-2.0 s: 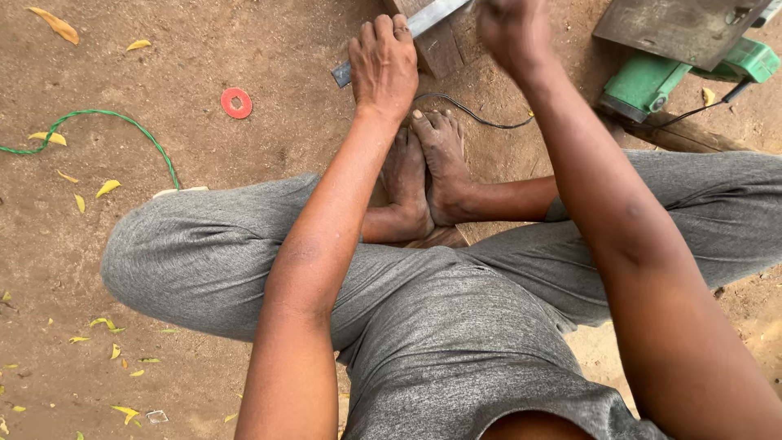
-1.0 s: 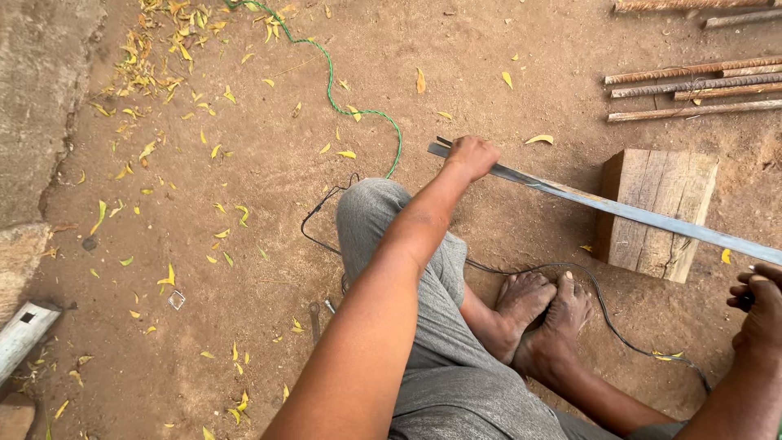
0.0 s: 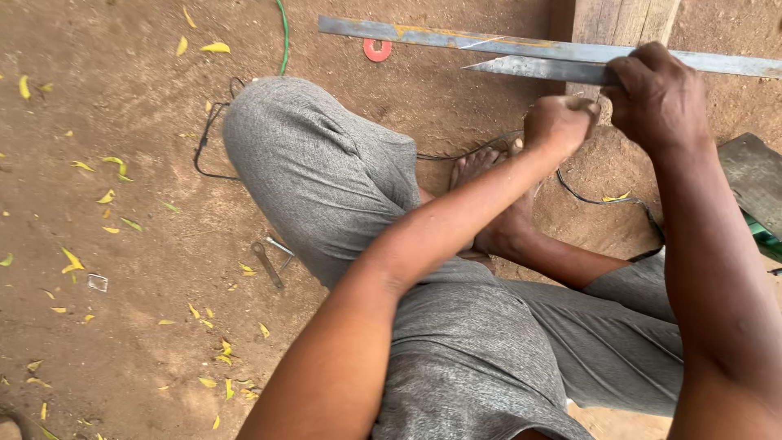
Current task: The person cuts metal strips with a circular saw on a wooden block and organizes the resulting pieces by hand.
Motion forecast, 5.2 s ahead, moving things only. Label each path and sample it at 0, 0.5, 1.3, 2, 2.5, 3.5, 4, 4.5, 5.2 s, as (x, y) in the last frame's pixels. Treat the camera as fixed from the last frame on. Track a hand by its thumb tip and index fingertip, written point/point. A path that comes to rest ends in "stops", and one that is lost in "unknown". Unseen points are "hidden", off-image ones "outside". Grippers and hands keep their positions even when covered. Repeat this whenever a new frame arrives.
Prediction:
long metal strip: (562, 51) (571, 74) (581, 69) (581, 75) (587, 75) (572, 85) (590, 57) (543, 47) (475, 32)
short pointed metal blade: (568, 71) (571, 73) (588, 69) (589, 75) (581, 74) (567, 87) hidden hidden (569, 69)
left hand: (600, 99)/(599, 106) (568, 70)/(571, 48) (566, 62)/(558, 64) (564, 68)/(552, 71) (556, 82)/(556, 75) (537, 88)/(537, 78) (490, 31)/(495, 23) unknown
right hand: (616, 79)/(616, 77) (614, 79)/(613, 77) (606, 83)/(611, 72) (602, 89)/(610, 78) (668, 70)/(660, 58) (659, 97)/(657, 100) (714, 117)/(717, 102) (730, 116)/(728, 105) (603, 91)/(615, 87)

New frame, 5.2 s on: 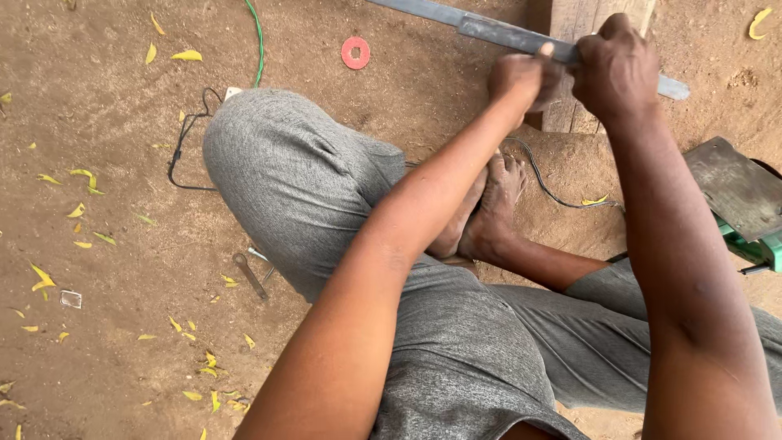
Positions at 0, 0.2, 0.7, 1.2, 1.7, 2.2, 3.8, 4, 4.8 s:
long metal strip: (446, 15) (441, 17) (440, 18) (434, 26) (418, 24) (424, 27) (479, 26) stops
short pointed metal blade: (544, 45) (561, 56) (561, 58) (542, 62) (540, 71) (541, 74) hidden hidden (584, 209)
small white chalk piece: hidden hidden hidden (626, 108) (629, 90) hidden hidden hidden hidden
left hand: (550, 50)/(547, 61) (540, 40)/(529, 45) (523, 53)/(522, 47) (500, 53)/(509, 39) (497, 61)/(501, 50) (495, 66)/(506, 49) unknown
right hand: (579, 65)/(590, 61) (579, 69)/(587, 66) (574, 72)/(579, 64) (628, 114)/(629, 109) (636, 96)/(630, 102) (539, 109)/(543, 108) unknown

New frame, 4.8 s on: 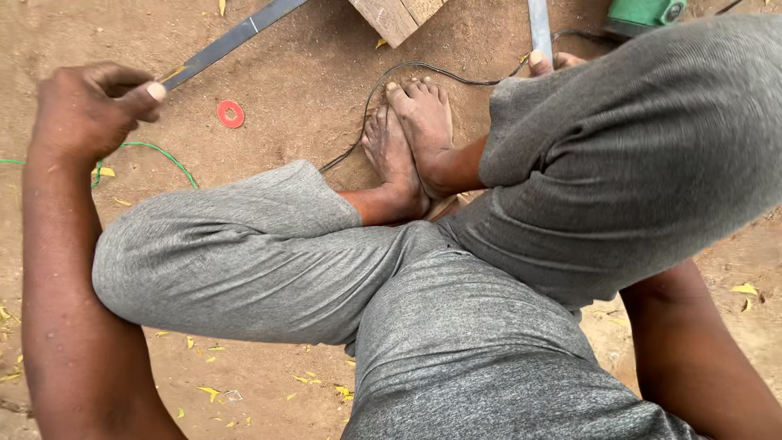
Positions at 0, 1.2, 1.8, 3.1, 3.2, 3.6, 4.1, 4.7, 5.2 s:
short pointed metal blade: (539, 27) (516, 31) (526, 12) (534, 23) (532, 23) outside (530, 0) (514, 5) outside
small white chalk piece: hidden hidden hidden hidden hidden (540, 61) (528, 69) (523, 75) (552, 38)
left hand: (167, 94)/(158, 87) (174, 111)/(166, 106) (170, 110)/(164, 105) (164, 113)/(165, 110) (160, 113)/(163, 108) (160, 108)/(156, 105) (160, 98)/(160, 94) (160, 103)/(159, 100) (155, 102)/(153, 98)
right hand: (551, 118)/(555, 114) (520, 104)/(525, 106) (527, 92)/(532, 97) (538, 71)/(548, 82) (537, 74)/(545, 82) (549, 28)/(553, 51) (533, 32)/(538, 63) (542, 38)/(548, 50) (555, 21)/(552, 39)

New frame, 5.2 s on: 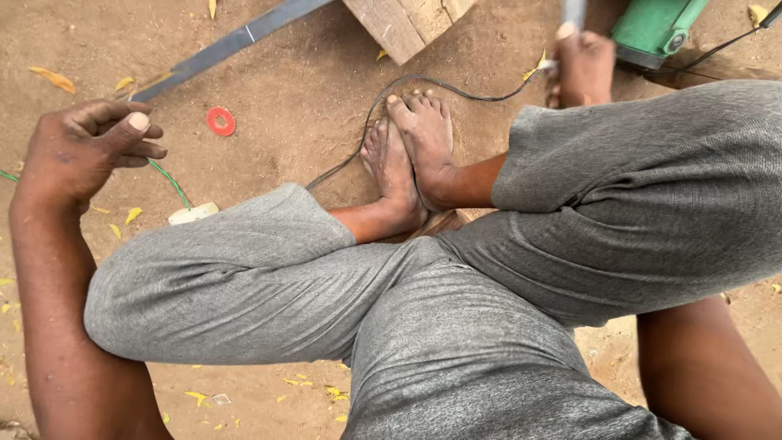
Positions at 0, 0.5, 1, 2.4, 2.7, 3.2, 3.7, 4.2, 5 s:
short pointed metal blade: (572, 12) (500, 31) (557, 15) (533, 24) (537, 26) (533, 25) (526, 22) (555, 20) outside
small white chalk piece: (546, 65) (504, 100) (537, 71) hidden hidden hidden hidden (542, 94) (565, 55)
left hand: (144, 118)/(140, 110) (144, 117)/(143, 110) (141, 122)/(140, 114) (566, 58)/(540, 74) (567, 49)/(562, 66) (563, 47)/(567, 59) (546, 40)/(557, 63) (524, 88)/(521, 78) (51, 81)/(53, 79)
right hand: (550, 49)/(546, 66) (525, 65)/(525, 75) (545, 56)/(539, 64) (538, 79)/(538, 95) (544, 83)/(552, 95) (548, 80)/(557, 93) (545, 87)/(552, 86) (556, 56)/(550, 82) (535, 61)/(530, 75)

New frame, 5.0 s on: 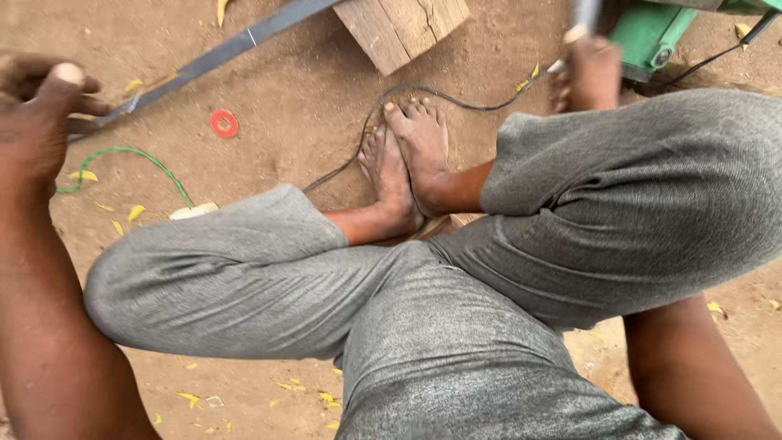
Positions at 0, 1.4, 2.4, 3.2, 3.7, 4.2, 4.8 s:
short pointed metal blade: (585, 15) (571, 18) (526, 20) (524, 20) (578, 16) (493, 26) (568, 15)
small white chalk piece: (556, 66) (539, 70) (505, 88) (514, 90) (530, 76) (503, 104) (526, 64)
left hand: (66, 75)/(67, 74) (124, 89)/(123, 88) (119, 84)/(115, 81) (122, 84)/(123, 81) (127, 83)/(126, 81) (134, 94)/(133, 91) (125, 87)/(120, 83)
right hand: (528, 71)/(523, 84) (564, 51)/(553, 65) (556, 55)/(548, 70) (547, 56)/(540, 71) (546, 55)/(540, 70) (549, 50)/(542, 64) (536, 45)/(530, 61)

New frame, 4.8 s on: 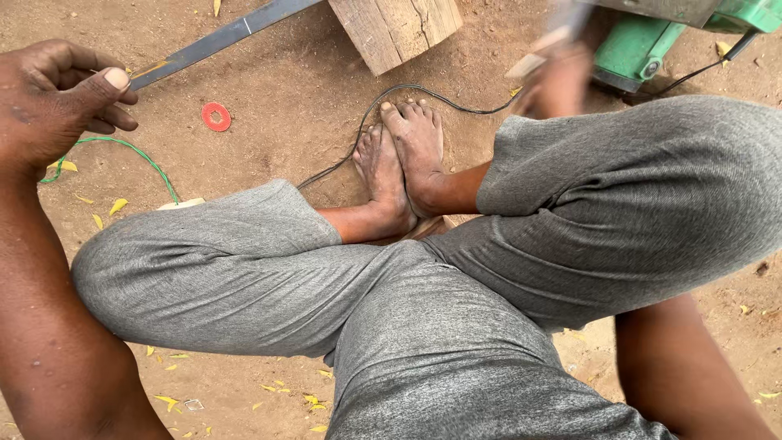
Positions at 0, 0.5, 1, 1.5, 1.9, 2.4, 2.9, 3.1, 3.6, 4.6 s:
short pointed metal blade: (565, 20) (520, 27) (533, 29) (510, 35) (544, 42) (572, 85) (593, 88) (597, 79) (603, 71) hidden
small white chalk piece: (523, 66) (495, 158) (495, 158) (495, 158) (495, 158) (495, 158) (495, 158) (495, 158) (495, 158) hidden
left hand: (118, 72)/(111, 67) (108, 80)/(105, 76) (123, 87)/(116, 82) (116, 77)/(113, 72) (171, 81)/(162, 72) (510, 2)/(511, 6) outside outside outside (2, 31)/(12, 60)
right hand: (532, 48)/(526, 63) (519, 67)/(517, 80) (531, 56)/(527, 75) (504, 81)/(506, 101) (516, 82)/(513, 95) (613, 109)/(608, 107) (631, 121)/(618, 105) (629, 110)/(626, 97) (644, 105)/(635, 93) (592, 164)/(593, 152)

